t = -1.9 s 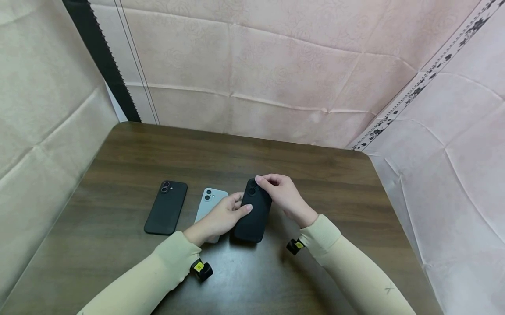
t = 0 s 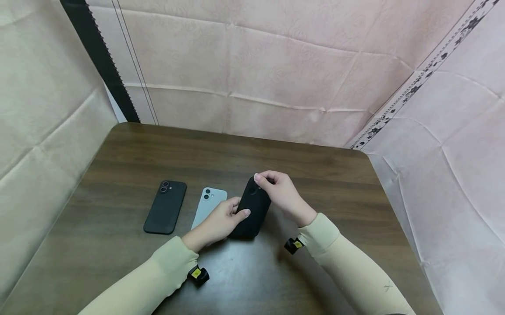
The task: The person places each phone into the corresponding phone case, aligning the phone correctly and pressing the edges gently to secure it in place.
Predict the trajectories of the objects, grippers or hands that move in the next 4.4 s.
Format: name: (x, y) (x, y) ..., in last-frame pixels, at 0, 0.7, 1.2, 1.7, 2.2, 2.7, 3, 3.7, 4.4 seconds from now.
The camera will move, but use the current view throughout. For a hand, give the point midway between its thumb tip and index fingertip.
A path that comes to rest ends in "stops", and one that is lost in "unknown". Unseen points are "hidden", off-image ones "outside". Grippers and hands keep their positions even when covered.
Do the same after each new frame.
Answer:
black phone in black case: (252, 208) (255, 210) (252, 199) (249, 188) (251, 188) (253, 189) (253, 189) (247, 200) (240, 190)
left hand: (249, 208) (250, 218) (244, 209) (243, 201) (245, 200) (248, 200) (247, 201) (237, 186) (229, 176)
right hand: (253, 178) (255, 178) (255, 168) (257, 174) (260, 172) (262, 173) (261, 173) (252, 182) (242, 202)

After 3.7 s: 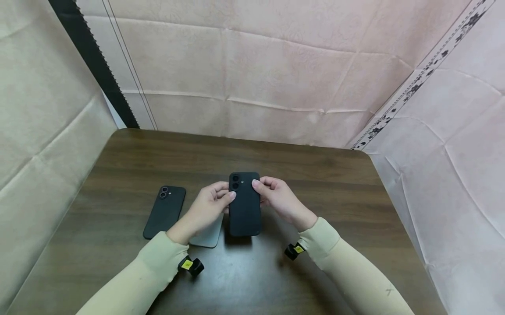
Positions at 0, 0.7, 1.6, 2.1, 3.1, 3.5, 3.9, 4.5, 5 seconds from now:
black phone in black case: (245, 205) (238, 194) (233, 190) (235, 191) (239, 198) (243, 211) (246, 217) (249, 226) (249, 227)
left hand: (235, 191) (227, 181) (222, 178) (222, 179) (226, 185) (234, 196) (239, 204) (246, 217) (247, 219)
right hand: (250, 186) (240, 207) (239, 205) (243, 206) (247, 200) (264, 191) (273, 184) unknown

